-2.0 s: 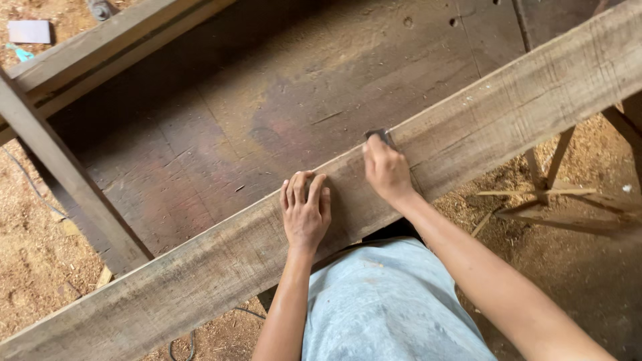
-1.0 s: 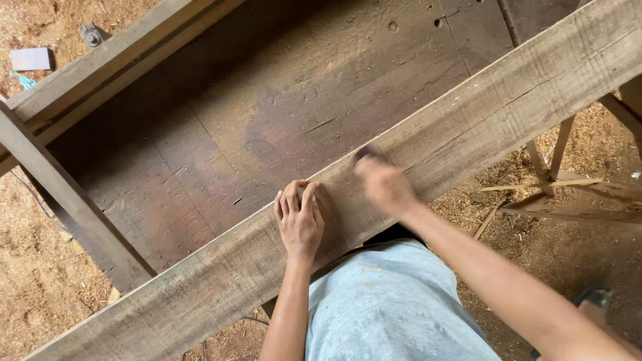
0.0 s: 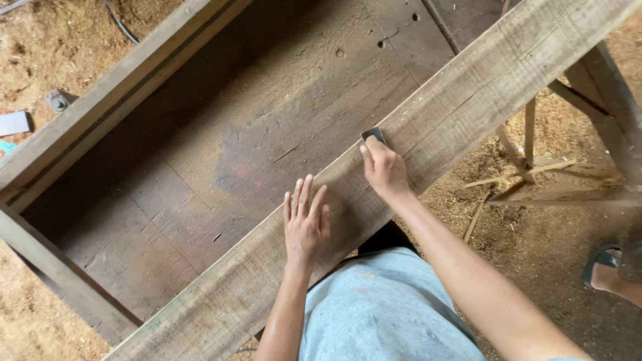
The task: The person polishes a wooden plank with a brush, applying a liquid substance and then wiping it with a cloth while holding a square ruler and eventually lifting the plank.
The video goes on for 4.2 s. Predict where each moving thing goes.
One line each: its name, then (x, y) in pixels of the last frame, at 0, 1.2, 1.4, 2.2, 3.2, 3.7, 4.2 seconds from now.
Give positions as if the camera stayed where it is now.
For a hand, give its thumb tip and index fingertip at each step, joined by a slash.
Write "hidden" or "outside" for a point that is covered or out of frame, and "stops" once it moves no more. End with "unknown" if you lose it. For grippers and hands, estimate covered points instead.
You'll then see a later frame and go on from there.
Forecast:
folded dark gray sandpaper: (373, 137) (418, 105) (374, 167) (437, 85) (460, 66) (502, 24) (508, 20)
left hand: (326, 206)/(323, 184) (343, 175)/(334, 159) (343, 173)/(333, 154) (391, 142)/(376, 123) (405, 116)/(384, 101) (412, 108)/(396, 98) (494, 75)/(487, 43)
right hand: (357, 153)/(358, 162) (404, 128)/(403, 137) (384, 164)/(383, 173) (433, 89)/(428, 99) (455, 81)/(454, 91) (490, 37)/(490, 50) (515, 39)/(514, 37)

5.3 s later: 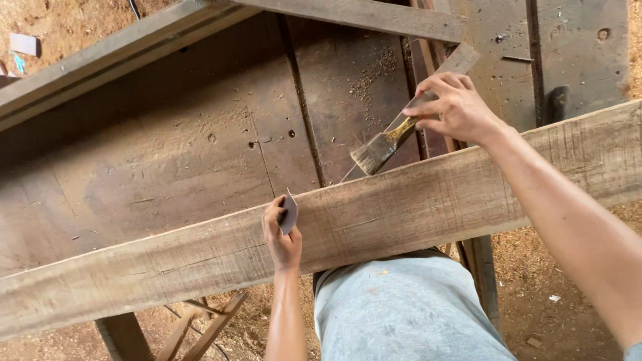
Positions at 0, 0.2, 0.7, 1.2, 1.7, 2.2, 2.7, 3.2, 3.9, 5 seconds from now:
folded dark gray sandpaper: (288, 213) (284, 218) (262, 214) (259, 204) (262, 206) (309, 190) (321, 192) (341, 199) (303, 199) (288, 204)
paintbrush with yellow and red handle: (395, 137) (398, 149) (291, 246) (270, 235) (309, 215) (404, 202) (488, 203) (468, 210) (459, 213) (315, 243)
left hand: (289, 215)/(283, 209) (286, 219)/(279, 215) (264, 216)/(255, 209) (260, 210)/(250, 199) (264, 209)/(258, 203) (312, 198)/(306, 191) (330, 201)/(322, 192) (346, 198)/(342, 192) (310, 199)/(301, 197) (289, 204)/(293, 186)
right hand: (416, 127)/(407, 113) (423, 136)/(419, 123) (303, 244)/(303, 237) (310, 229)/(309, 224) (337, 213)/(339, 205) (405, 204)/(404, 196) (458, 203)/(450, 195) (456, 205)/(448, 195) (455, 202)/(451, 202) (339, 240)/(339, 235)

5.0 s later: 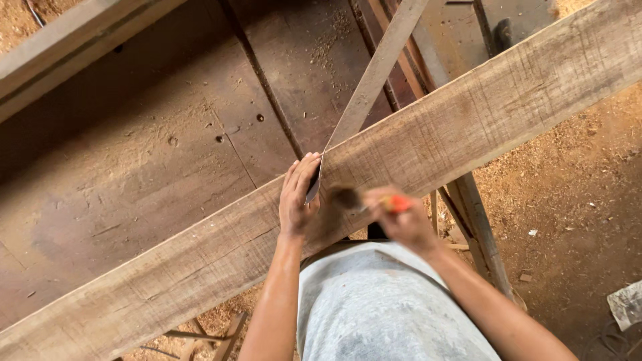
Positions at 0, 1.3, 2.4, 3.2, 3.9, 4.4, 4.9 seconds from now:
folded dark gray sandpaper: (315, 180) (325, 186) (328, 190) (330, 186) (367, 179) (346, 161) (356, 152)
paintbrush with yellow and red handle: (369, 202) (424, 182) (483, 153) (497, 165) (461, 173) (514, 145) (487, 118)
left hand: (314, 181)/(318, 159) (331, 186)/(334, 169) (331, 191)/(337, 170) (336, 185)/(336, 169) (366, 189)/(375, 169) (362, 172)/(359, 159) (359, 157)/(342, 138)
right hand: (380, 202)/(376, 199) (436, 188)/(428, 182) (493, 148)/(486, 148) (494, 147)/(483, 160) (463, 172)/(459, 168) (524, 139)/(514, 139) (488, 115)/(480, 114)

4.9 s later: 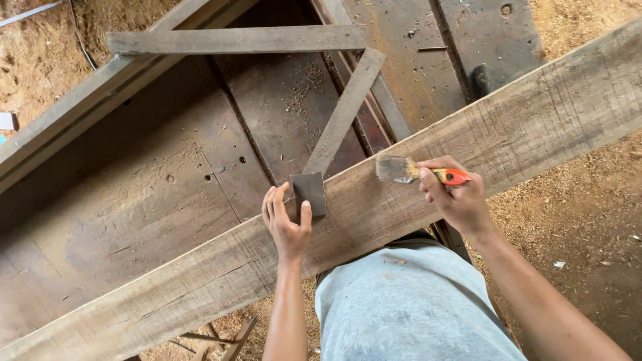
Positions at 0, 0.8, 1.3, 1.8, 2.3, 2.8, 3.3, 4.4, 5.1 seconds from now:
folded dark gray sandpaper: (309, 195) (313, 162) (286, 151) stops
paintbrush with yellow and red handle: (421, 172) (388, 182) (392, 193) (415, 201) (359, 223) (360, 243) (399, 257) (301, 220) (263, 259)
left hand: (303, 204)/(286, 187) (310, 176)/(307, 164) (313, 216)/(304, 200) (304, 215)/(295, 201) (314, 220)/(312, 204) (307, 224)/(303, 207) (293, 229)/(291, 212) (246, 240)/(243, 228) (241, 236)/(241, 224)
right hand: (421, 171)/(416, 167) (396, 190)/(391, 183) (398, 195)/(396, 194) (400, 199)/(399, 194) (355, 230)/(354, 225) (372, 248)/(373, 242) (380, 256)/(384, 252) (304, 232)/(294, 215) (269, 261)/(262, 244)

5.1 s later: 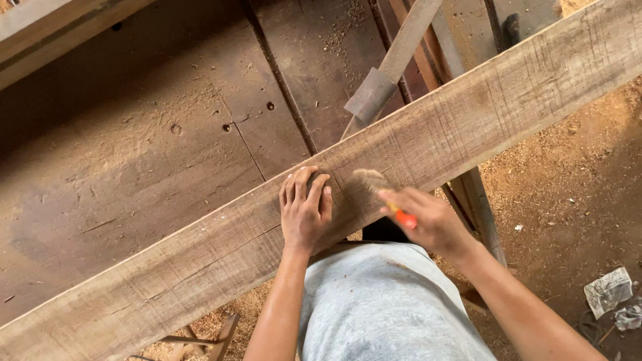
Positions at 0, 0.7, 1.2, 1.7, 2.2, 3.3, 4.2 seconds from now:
paintbrush with yellow and red handle: (387, 201) (372, 227) (388, 233) (417, 217) (361, 265) (328, 270) (418, 160)
left hand: (326, 189)/(324, 176) (322, 189)/(320, 177) (320, 196)/(323, 184) (318, 203)/(320, 189) (308, 210)/(306, 198) (299, 219)/(299, 212) (308, 212)/(304, 197)
right hand: (395, 202)/(388, 184) (378, 232)/(373, 216) (391, 237)/(387, 228) (401, 229)/(397, 226) (373, 264)/(371, 259) (342, 269)/(343, 265) (396, 156)/(396, 164)

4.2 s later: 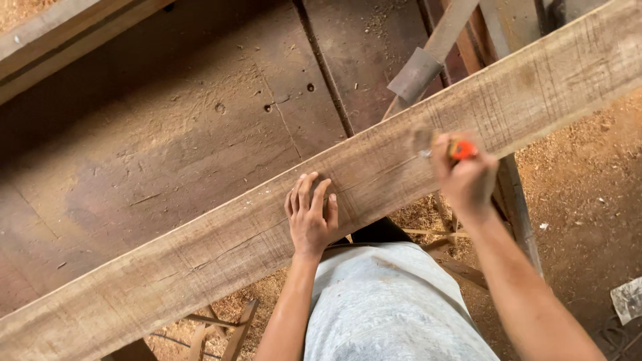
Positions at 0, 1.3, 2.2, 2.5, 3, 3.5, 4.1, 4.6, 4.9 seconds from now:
paintbrush with yellow and red handle: (444, 146) (367, 138) (359, 145) (356, 160) (365, 152) (363, 163) (396, 203) (371, 174) (407, 221)
left hand: (331, 197)/(327, 182) (336, 192)/(331, 179) (315, 191)/(311, 180) (315, 185)/(309, 172) (311, 186)/(305, 174) (310, 183)/(306, 172) (305, 184)/(302, 173) stops
right hand: (423, 142)/(421, 151) (379, 136)/(381, 139) (366, 141)/(370, 148) (353, 154)/(357, 154) (356, 147)/(361, 153) (365, 176)/(361, 168) (377, 199)/(376, 193) (372, 194)/(368, 178) (395, 231)/(385, 217)

